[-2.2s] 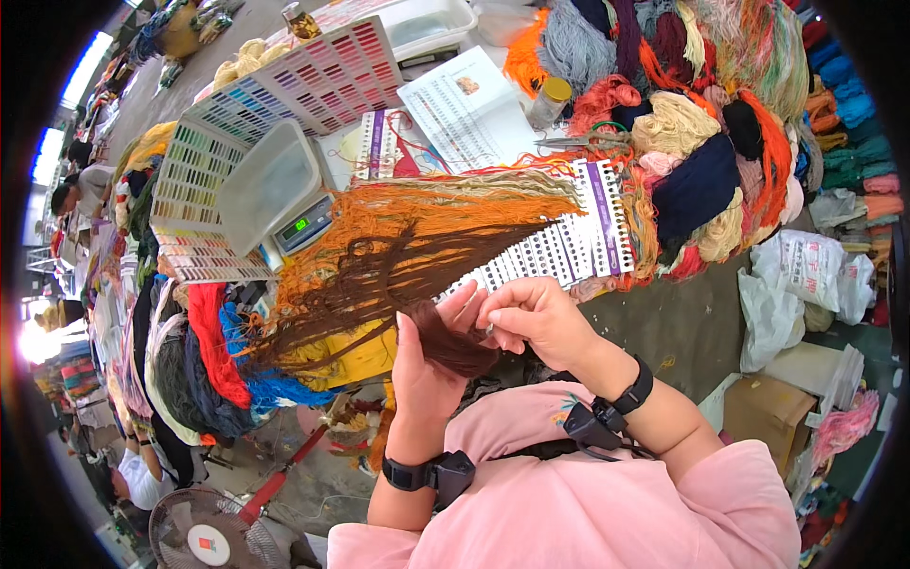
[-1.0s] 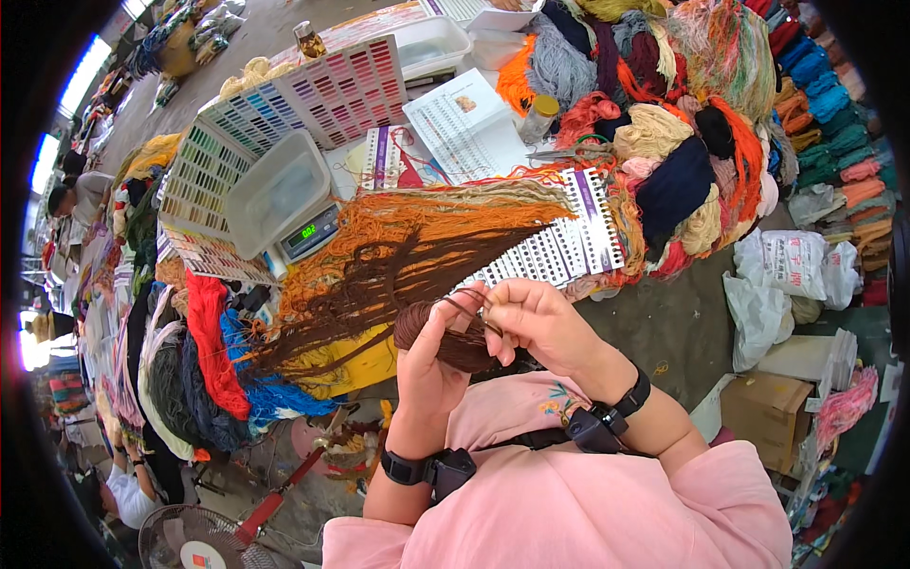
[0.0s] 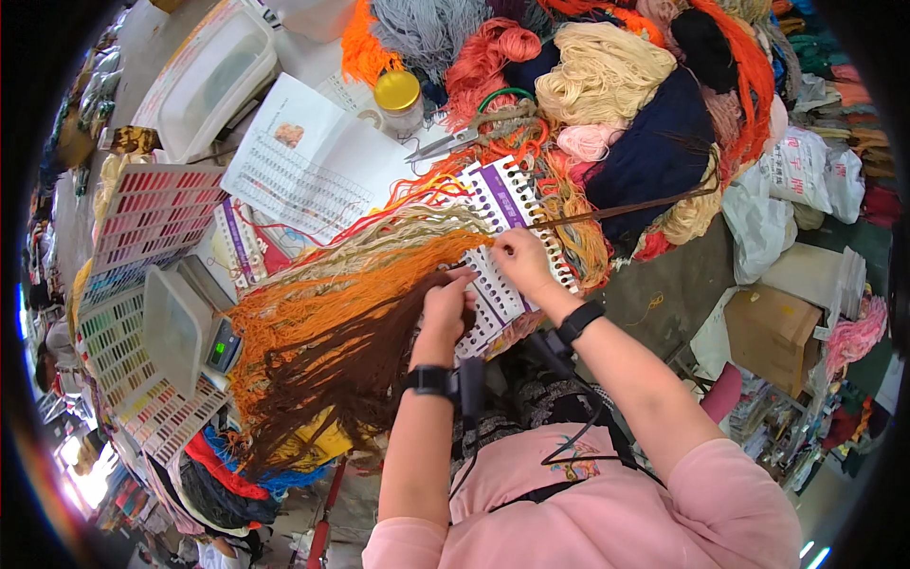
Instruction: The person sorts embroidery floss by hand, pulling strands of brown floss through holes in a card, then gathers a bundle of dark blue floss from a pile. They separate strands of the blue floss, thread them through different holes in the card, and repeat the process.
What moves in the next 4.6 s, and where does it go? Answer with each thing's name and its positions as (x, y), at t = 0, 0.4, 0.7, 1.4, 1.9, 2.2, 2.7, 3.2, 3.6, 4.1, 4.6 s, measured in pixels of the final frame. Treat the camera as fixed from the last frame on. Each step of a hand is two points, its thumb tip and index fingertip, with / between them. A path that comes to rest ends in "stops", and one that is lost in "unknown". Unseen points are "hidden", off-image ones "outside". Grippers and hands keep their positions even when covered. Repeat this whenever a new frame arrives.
brown floss bundle: (421, 302) (438, 299) (432, 294) (318, 399) (376, 453) (361, 502) (365, 535) (359, 536) (342, 511) (383, 445) (338, 360)
white perforated floss card: (498, 263) (502, 250) (499, 252) (474, 290) (482, 277) stops
brown floss strand: (597, 213) (601, 218) (596, 219) (374, 318) hidden hidden hidden hidden hidden hidden hidden
brown floss strand: hidden hidden hidden hidden hidden (383, 493) (363, 514) (362, 521) (362, 499) (426, 429) (671, 168)
left hand: (469, 276)/(470, 272) (483, 278)/(484, 279) (473, 268)/(473, 269) (239, 395)/(242, 387) (346, 440)/(381, 404) (380, 497)/(383, 474) (340, 521)/(364, 505) (333, 526)/(365, 500) (348, 505)/(358, 485) (349, 428)/(356, 446) (327, 370)/(336, 371)
right hand: (495, 250)/(501, 248) (502, 265)/(498, 251) (498, 275)/(489, 256) (486, 276)/(476, 245) (396, 435)/(394, 436) (395, 498)/(384, 497) (392, 521)/(386, 524) (375, 531)/(373, 538) (379, 518)/(365, 510) (468, 428)/(461, 430) (638, 180)/(634, 182)

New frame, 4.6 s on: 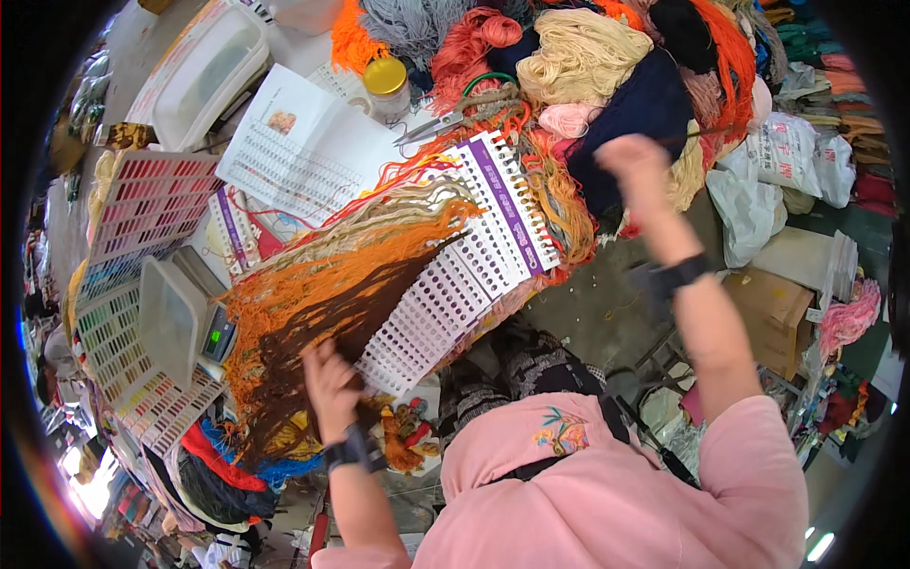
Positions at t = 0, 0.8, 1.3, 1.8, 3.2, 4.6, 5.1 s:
brown floss bundle: (330, 341) (431, 258) (424, 250) (297, 371) (337, 528) (360, 472) (306, 402)
white perforated floss card: (469, 256) (487, 233) (489, 239) (460, 267) (464, 284) stops
brown floss strand: (654, 142) (598, 198) (590, 194) (371, 298) hidden hidden hidden
brown floss strand: hidden hidden hidden hidden (359, 529) (402, 464) (683, 171)
left hand: (319, 352)/(328, 353) (478, 238)/(478, 239) (458, 243)/(465, 231) (235, 370)/(240, 357) (351, 524)/(359, 512) (304, 455)/(304, 469) (271, 395)/(274, 396)
right hand: (621, 155)/(618, 157) (495, 252)/(488, 225) (501, 231)/(492, 223) (488, 241)/(478, 216) (391, 544)/(384, 544) (466, 468)/(465, 465) (740, 180)/(730, 176)

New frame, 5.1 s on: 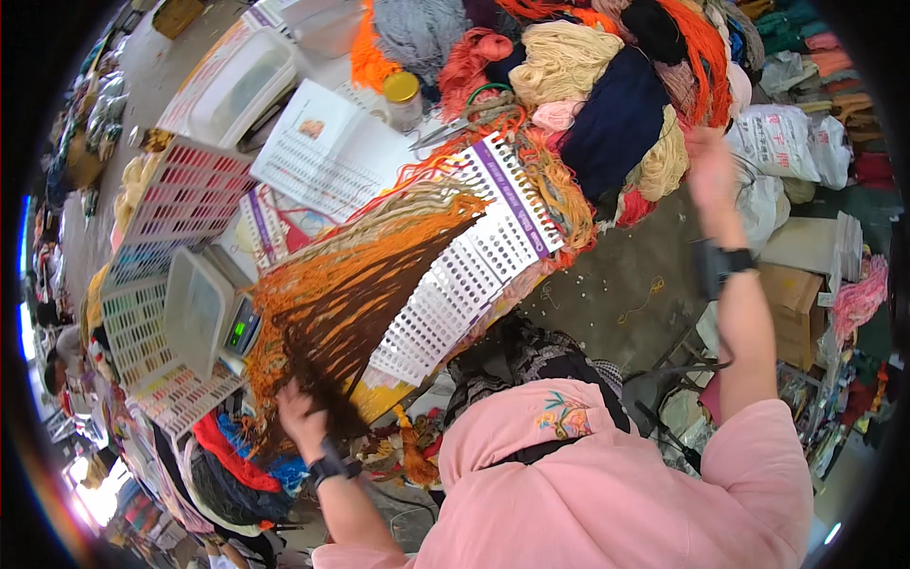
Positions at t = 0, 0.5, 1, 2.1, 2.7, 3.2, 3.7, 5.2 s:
brown floss bundle: (324, 395) (452, 242) (447, 233) (396, 386) (369, 529) (416, 509) (391, 531) (713, 291)
white perforated floss card: (476, 256) (497, 223) (500, 215) (512, 267) stops
brown floss strand: (661, 149) (594, 183) (592, 187) hidden hidden hidden hidden hidden
left hand: (290, 388)/(293, 388) (494, 227)/(494, 227) (483, 216)/(488, 219) (405, 453)/(413, 460) (353, 546)/(388, 523) (394, 503)/(404, 488) (388, 544)/(383, 528) (386, 419)/(392, 401)
right hand: (714, 148)/(705, 147) (509, 218)/(506, 209) (507, 225)/(503, 208) (434, 441)/(396, 430) (419, 521)/(401, 516) (436, 498)/(431, 498) (405, 500)/(378, 504) (734, 287)/(738, 277)

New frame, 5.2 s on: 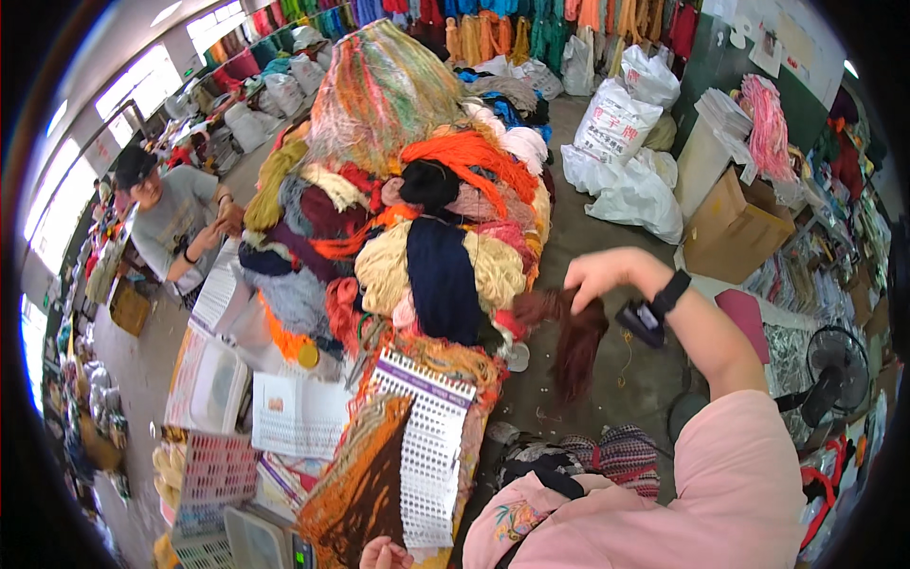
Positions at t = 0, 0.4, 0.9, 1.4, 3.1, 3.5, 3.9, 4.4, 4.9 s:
brown floss bundle: (569, 330) (474, 117) (494, 144) stops
large dark navy floss skein: (442, 277) (442, 277) (439, 278) (462, 214) (424, 460) (370, 453) (325, 421) (348, 396) (387, 409)
left hand: (386, 550)/(386, 539) (394, 514)/(396, 507) (427, 492)/(423, 485) (424, 496)/(425, 489) (393, 507)/(382, 475) (348, 458)/(351, 430) (314, 450)/(310, 424) (273, 472)/(263, 447) unknown
right hand: (578, 312)/(583, 299) (487, 113)/(486, 101) (428, 259)/(429, 250) (484, 165)/(466, 145) (405, 413)/(371, 411) (426, 426)/(378, 380) (427, 420)/(378, 385) (400, 369)/(387, 343) (324, 314)/(319, 312)

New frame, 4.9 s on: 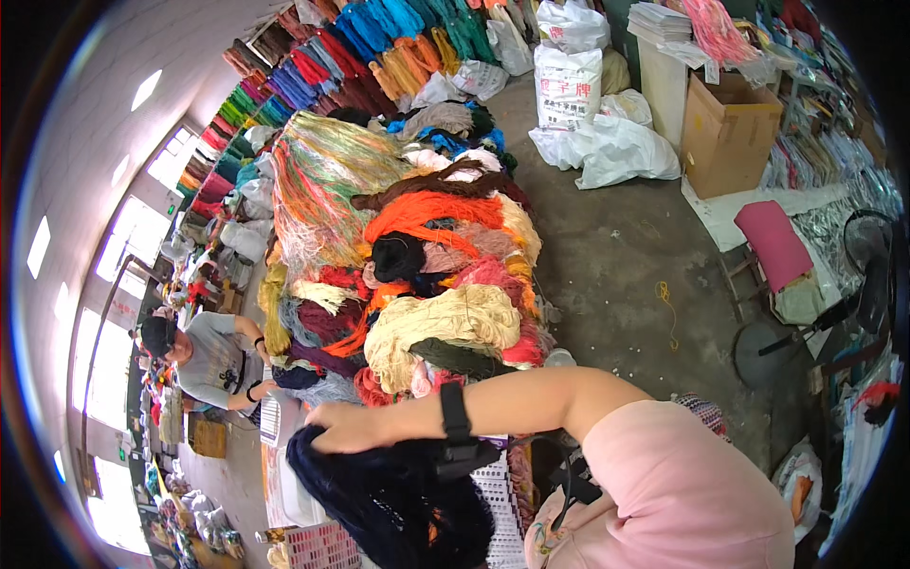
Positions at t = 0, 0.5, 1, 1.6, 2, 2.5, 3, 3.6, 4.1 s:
large dark navy floss skein: (395, 501) (395, 544) (414, 559) hidden hidden hidden hidden hidden hidden
right hand: (321, 449)/(322, 442) (330, 566)/(316, 554) (419, 559)/(387, 555) (668, 354)/(665, 356) (685, 295)/(683, 299) (623, 192)/(621, 195) (527, 135)/(523, 132) (484, 141)/(472, 141) (493, 134)/(494, 137)

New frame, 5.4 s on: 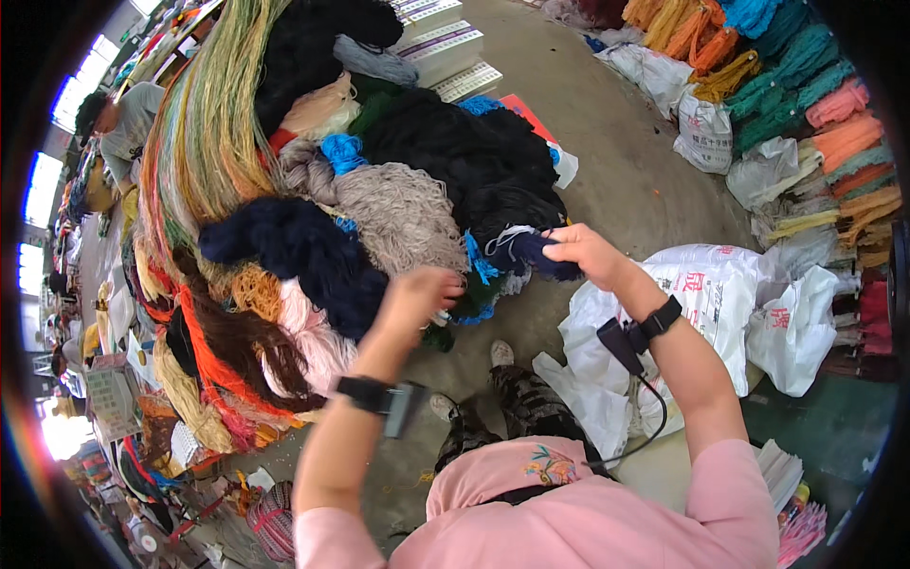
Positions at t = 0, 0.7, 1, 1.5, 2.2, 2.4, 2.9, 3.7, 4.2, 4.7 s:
dark blue floss bundle: (532, 253) (451, 320) (427, 325) (451, 271) (456, 161) (435, 184) (405, 253) (357, 525) outside outside
left hand: (424, 265)/(433, 267) (468, 293)/(465, 303) (425, 305)/(433, 308) (465, 218)/(478, 228) (491, 214)/(459, 189) (441, 217)/(427, 211) (330, 246)/(350, 240) (309, 506)/(302, 507) outside outside
right hand: (542, 255)/(531, 260) (505, 193)/(492, 177) (515, 149)/(506, 130) (482, 256)/(478, 241) (456, 122)/(445, 123) (496, 155)/(493, 124) (525, 161)/(516, 143) (371, 521)/(306, 526) outside outside

